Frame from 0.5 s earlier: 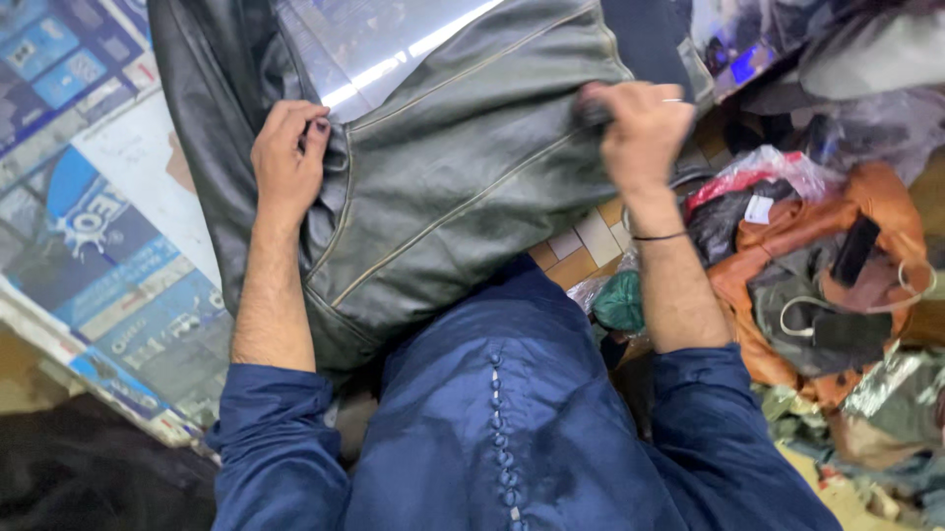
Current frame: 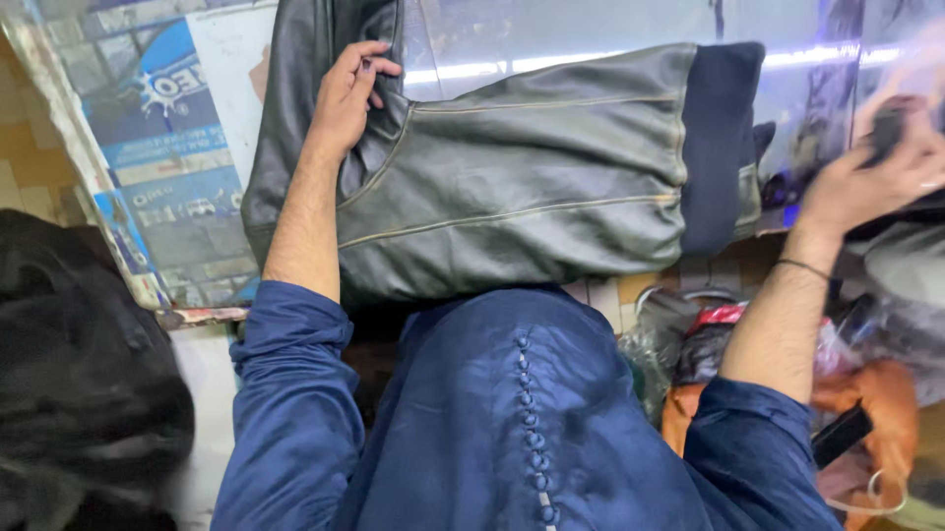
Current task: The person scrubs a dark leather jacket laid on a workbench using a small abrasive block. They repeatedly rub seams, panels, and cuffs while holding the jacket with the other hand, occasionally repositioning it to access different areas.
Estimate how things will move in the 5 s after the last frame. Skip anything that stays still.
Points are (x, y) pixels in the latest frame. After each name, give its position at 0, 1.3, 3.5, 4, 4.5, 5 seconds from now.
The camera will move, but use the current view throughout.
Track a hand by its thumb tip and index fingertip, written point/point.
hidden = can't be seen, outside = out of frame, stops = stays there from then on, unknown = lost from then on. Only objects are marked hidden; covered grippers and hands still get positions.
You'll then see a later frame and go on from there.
dark green leather jacket: (472, 177) (476, 172) (447, 84) (456, 99) (445, 106) (457, 106)
left hand: (369, 61)/(384, 48) (350, 50)/outside outside (263, 251)/(254, 258) (278, 238)/(259, 253) (294, 237)/(260, 249)
right hand: (866, 148)/(916, 103) (700, 126)/(718, 125) unknown

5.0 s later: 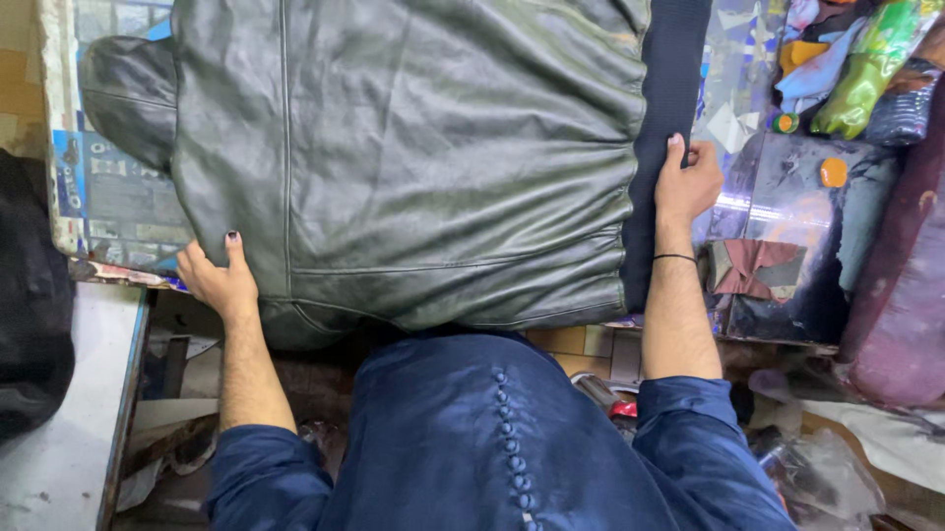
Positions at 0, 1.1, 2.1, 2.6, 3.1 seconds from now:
dark green leather jacket: (421, 155) (421, 155) (398, 160) (391, 165) (445, 183)
left hand: (236, 228)/(198, 230) (243, 233)/(213, 231) (222, 240)/(182, 204) (214, 245)/(174, 210) unknown
right hand: (676, 128)/(686, 146) (662, 164)/(683, 179) (651, 220)/(664, 244) (660, 163)/(682, 173) (605, 262)/(654, 233)

